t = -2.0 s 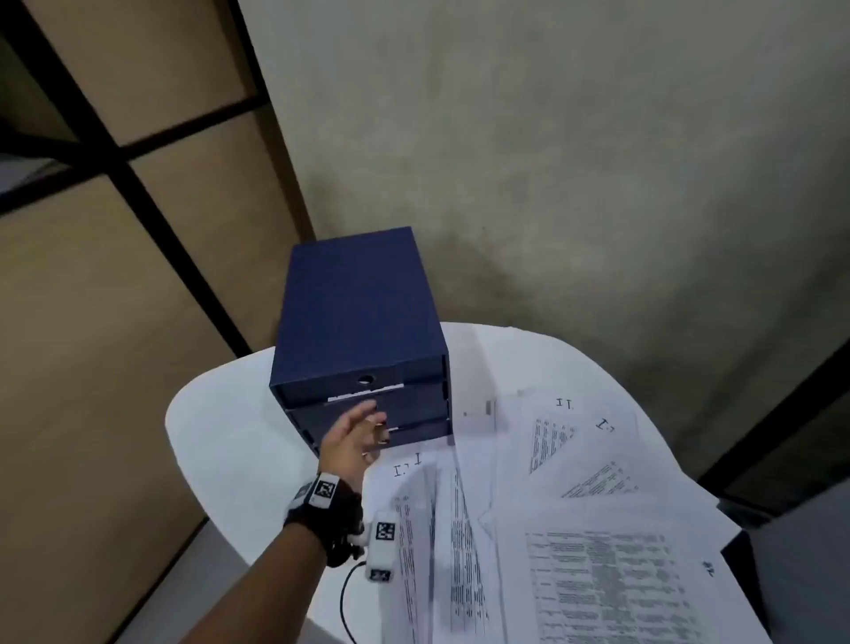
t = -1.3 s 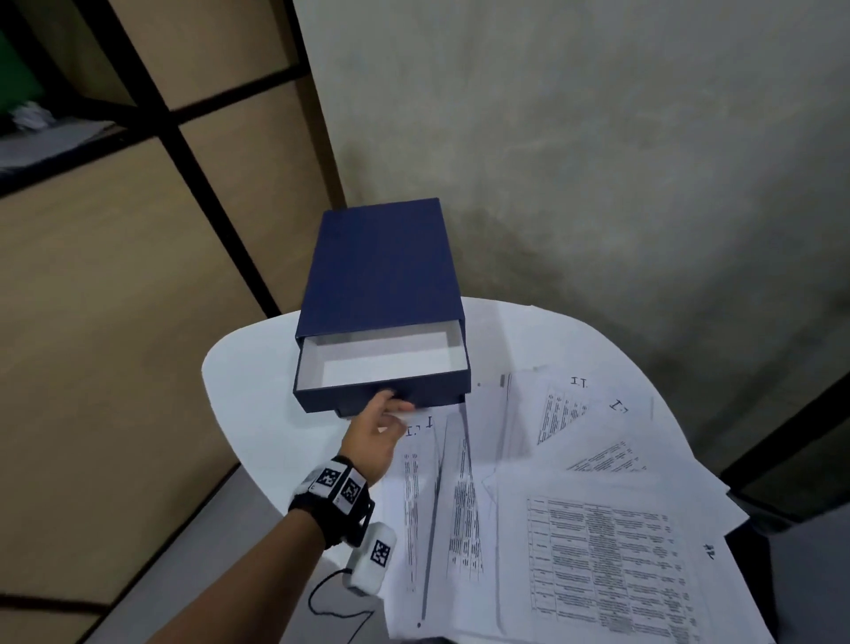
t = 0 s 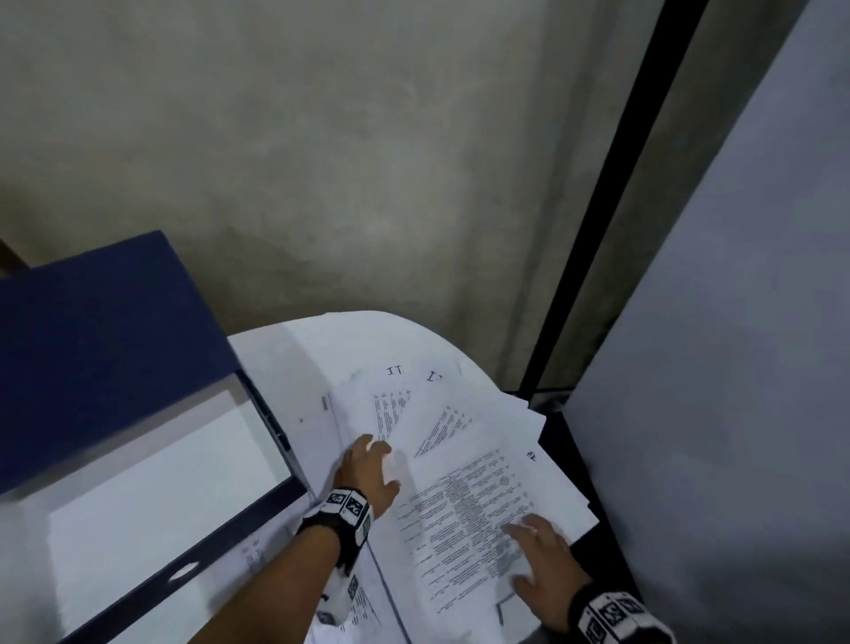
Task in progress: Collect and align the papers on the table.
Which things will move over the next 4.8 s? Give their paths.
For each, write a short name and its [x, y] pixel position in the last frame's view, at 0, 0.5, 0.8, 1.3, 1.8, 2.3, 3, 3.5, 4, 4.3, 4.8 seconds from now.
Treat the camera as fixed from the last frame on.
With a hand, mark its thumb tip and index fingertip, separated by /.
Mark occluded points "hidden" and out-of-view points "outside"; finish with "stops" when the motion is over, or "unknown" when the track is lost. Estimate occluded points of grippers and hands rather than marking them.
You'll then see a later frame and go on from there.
main stack of printed papers: [471, 518] [467, 501] [459, 504] [458, 481] [507, 481] [511, 493] [496, 504] [501, 482] [499, 435] [493, 416] [503, 371]
bunch of papers marked I.T.: [388, 414] [388, 414] [388, 414] [388, 414] [403, 452] [403, 466] [404, 460] [417, 308] [494, 418] [492, 411] [506, 373]
left hand: [398, 481]/[390, 451] [410, 481]/[394, 458] [419, 496]/[403, 476] [407, 472]/[401, 444] [373, 480]/[359, 467] [377, 493]/[333, 456] [376, 471]/[359, 435] [363, 347]/[359, 330] [431, 419]/[419, 403] [429, 417]/[399, 393] [438, 399]/[423, 381]
right hand: [512, 579]/[499, 530] [489, 534]/[501, 489] [495, 500]/[521, 464] [498, 478]/[536, 448] [543, 492]/[547, 474] [546, 502]/[549, 484] [532, 507]/[527, 489] [539, 475]/[536, 451] [541, 427]/[530, 440] [566, 395]/[534, 397] [512, 432]/[538, 390]

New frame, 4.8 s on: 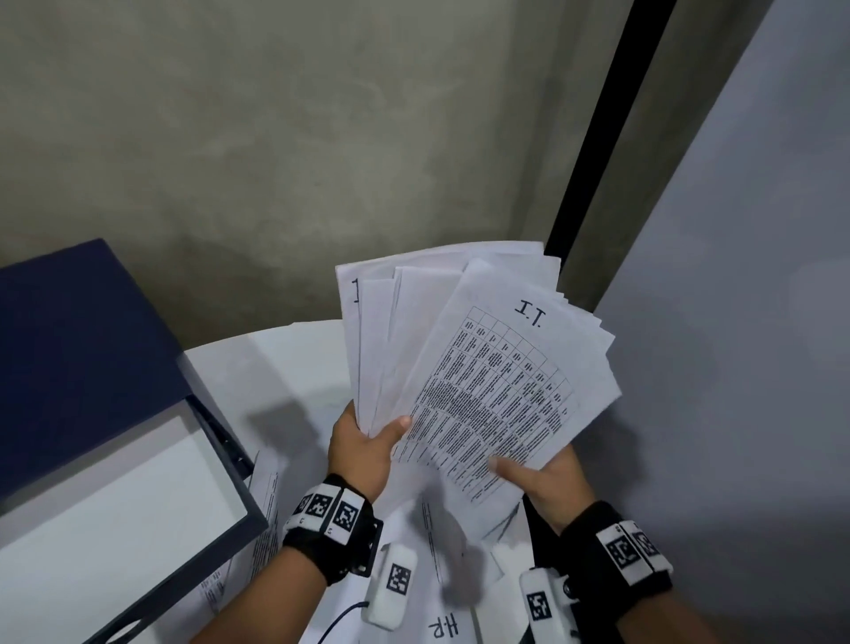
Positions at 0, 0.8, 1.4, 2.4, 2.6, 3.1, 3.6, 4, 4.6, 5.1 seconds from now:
main stack of printed papers: [475, 388] [472, 432] [464, 508] [465, 517] [462, 518] [460, 518] [450, 528] [463, 535] stops
bunch of papers marked I.T.: [478, 392] [473, 432] hidden hidden hidden hidden hidden hidden hidden hidden
bunch of printed sheets: hidden [362, 535] [340, 498] [350, 495] [351, 494] [368, 458] [342, 308] [437, 512] hidden hidden
bunch of papers with blank top sheet: hidden hidden hidden hidden hidden hidden hidden hidden [359, 457] [356, 483]
left hand: [409, 420]/[393, 400] [404, 460]/[385, 441] [323, 534]/[286, 516] [320, 530]/[292, 495] [322, 511]/[306, 507] [317, 473]/[325, 446] [299, 344]/[298, 335] [382, 476]/[364, 439] [391, 498]/[383, 487] [345, 503]/[307, 490]
right hand: [486, 454]/[511, 407] [513, 463]/[506, 450] [508, 524]/[504, 511] [508, 536]/[505, 524] [505, 536]/[502, 523] [505, 536]/[502, 522] [493, 534]/[496, 515] [494, 542]/[505, 511] [515, 555]/[516, 523] [511, 551]/[512, 521]

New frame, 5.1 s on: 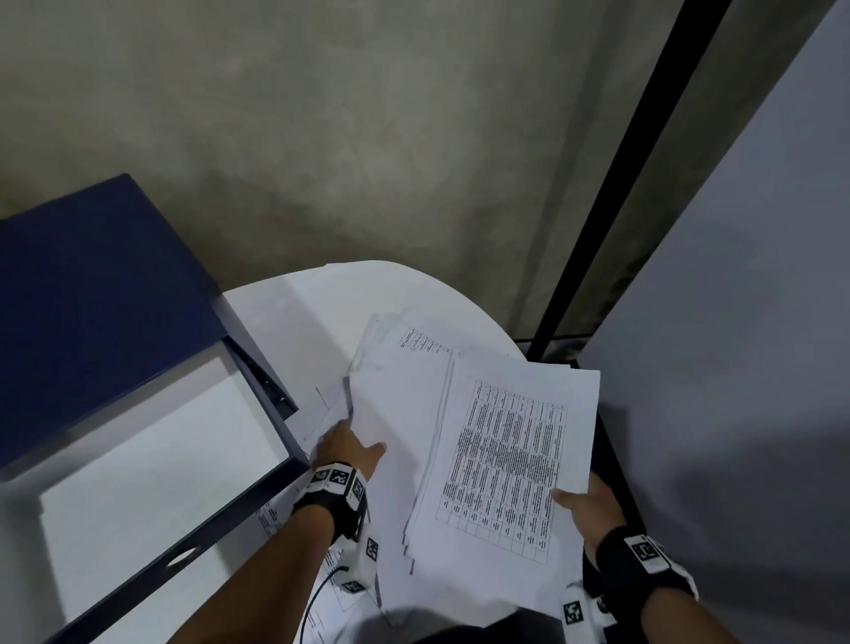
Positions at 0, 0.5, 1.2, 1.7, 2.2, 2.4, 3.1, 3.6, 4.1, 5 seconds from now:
main stack of printed papers: [505, 475] [506, 474] [504, 470] [499, 477] [506, 488] [488, 460] [488, 303] [499, 383] [517, 460] [506, 479]
bunch of papers with blank top sheet: [396, 425] [403, 425] [411, 425] [444, 294] [486, 435] [484, 460] hidden hidden hidden hidden
bunch of printed sheets: hidden hidden hidden hidden [368, 402] [368, 402] hidden hidden [408, 401] [409, 409]
left hand: [385, 443]/[347, 429] [392, 447]/[357, 417] [377, 426]/[369, 406] [368, 315]/[370, 324] [434, 416]/[412, 416] [422, 481]/[419, 446] [426, 364]/[415, 341] [430, 392]/[418, 367] [393, 440]/[391, 428] [366, 436]/[363, 412]
right hand: [552, 496]/[554, 468] [553, 498]/[553, 471] [549, 498]/[550, 470] [550, 493]/[549, 468] [569, 446]/[537, 459] [547, 451]/[548, 451] [563, 406]/[566, 373] [546, 407]/[548, 399] [563, 470]/[564, 455] [548, 490]/[550, 466]

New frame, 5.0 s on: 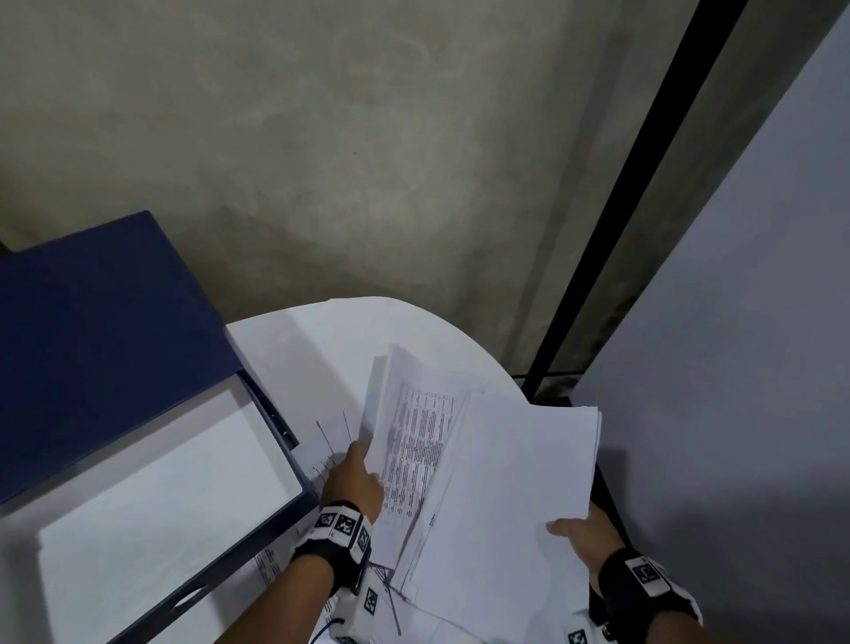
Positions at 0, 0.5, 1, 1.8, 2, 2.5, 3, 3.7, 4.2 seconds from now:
main stack of printed papers: [507, 518] [502, 526] [508, 518] [512, 515] [512, 515] [508, 521] [506, 512] [483, 506] [487, 508]
bunch of printed sheets: [414, 445] [460, 342] [517, 507] hidden hidden hidden hidden hidden hidden
bunch of printed sheets: hidden hidden [406, 445] [405, 460] [405, 455] [432, 348] [496, 493] hidden hidden
bunch of printed sheets: hidden hidden hidden [292, 541] [292, 541] [292, 541] [292, 541] [365, 517] [426, 457]
left hand: [370, 472]/[366, 447] [395, 379]/[383, 365] [440, 490]/[422, 473] [396, 494]/[368, 490] [391, 488]/[377, 477] [418, 365]/[417, 348] [442, 473]/[422, 468] [358, 540]/[287, 528] [404, 482]/[393, 457]
right hand: [550, 530]/[551, 505] [553, 535]/[552, 505] [567, 488]/[549, 493] [555, 532]/[564, 505] [555, 533]/[558, 504] [548, 523]/[549, 493] [568, 462]/[538, 479] [535, 506]/[537, 477] [537, 510]/[539, 477]

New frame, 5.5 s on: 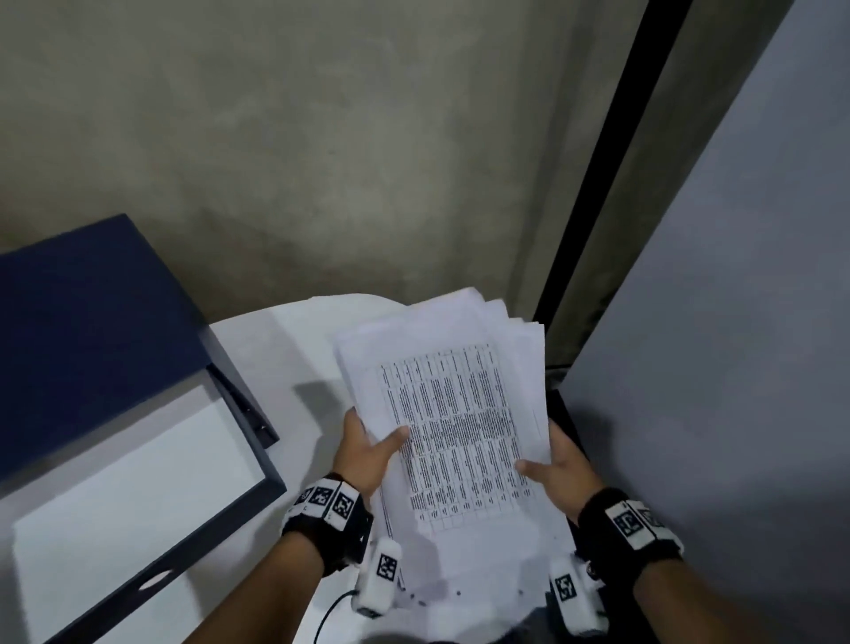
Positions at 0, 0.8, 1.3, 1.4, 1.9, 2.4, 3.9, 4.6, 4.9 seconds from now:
main stack of printed papers: [454, 438] [450, 394] [451, 387] [448, 391] [449, 397] [444, 408] [450, 426] [454, 426] [456, 431]
left hand: [410, 425]/[375, 403] [373, 411]/[357, 350] [394, 375]/[384, 345] [391, 379]/[369, 343] [391, 400]/[377, 354] [403, 354]/[416, 336] [348, 391]/[351, 396] stops
right hand: [516, 464]/[514, 415] [516, 429]/[532, 369] [513, 398]/[525, 345] [506, 406]/[521, 353] [497, 399]/[517, 358] [487, 357]/[469, 332] [547, 396]/[546, 402] [555, 397]/[553, 398] [560, 401]/[556, 398]

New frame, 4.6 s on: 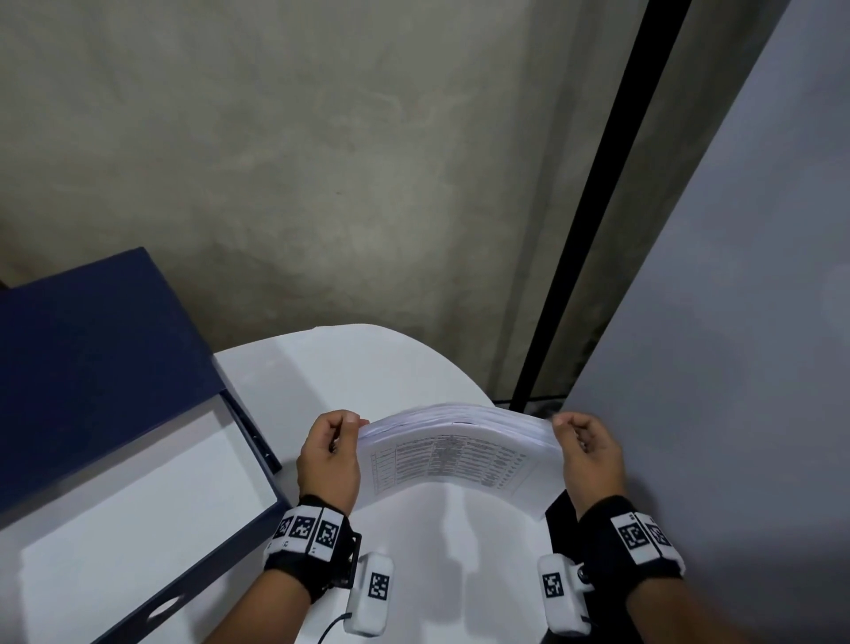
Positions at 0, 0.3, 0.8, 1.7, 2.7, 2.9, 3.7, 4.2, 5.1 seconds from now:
main stack of printed papers: [458, 451] [460, 456] [452, 455] [445, 421] [436, 439] [437, 434] [453, 415] [504, 436] [458, 447]
left hand: [350, 415]/[359, 421] [351, 415]/[359, 421] [368, 445]/[370, 439] [398, 406]/[372, 374] [362, 365]/[368, 369] [393, 412]/[356, 370] [417, 396]/[403, 328] [399, 405]/[394, 375] [373, 430]/[366, 428]
right hand: [555, 423]/[553, 423] [560, 427]/[556, 424] [527, 420]/[536, 404] [490, 406]/[509, 371] [506, 368]/[507, 371] [490, 417]/[517, 376] [510, 403]/[488, 379] [608, 397]/[636, 369] [536, 446]/[551, 432]

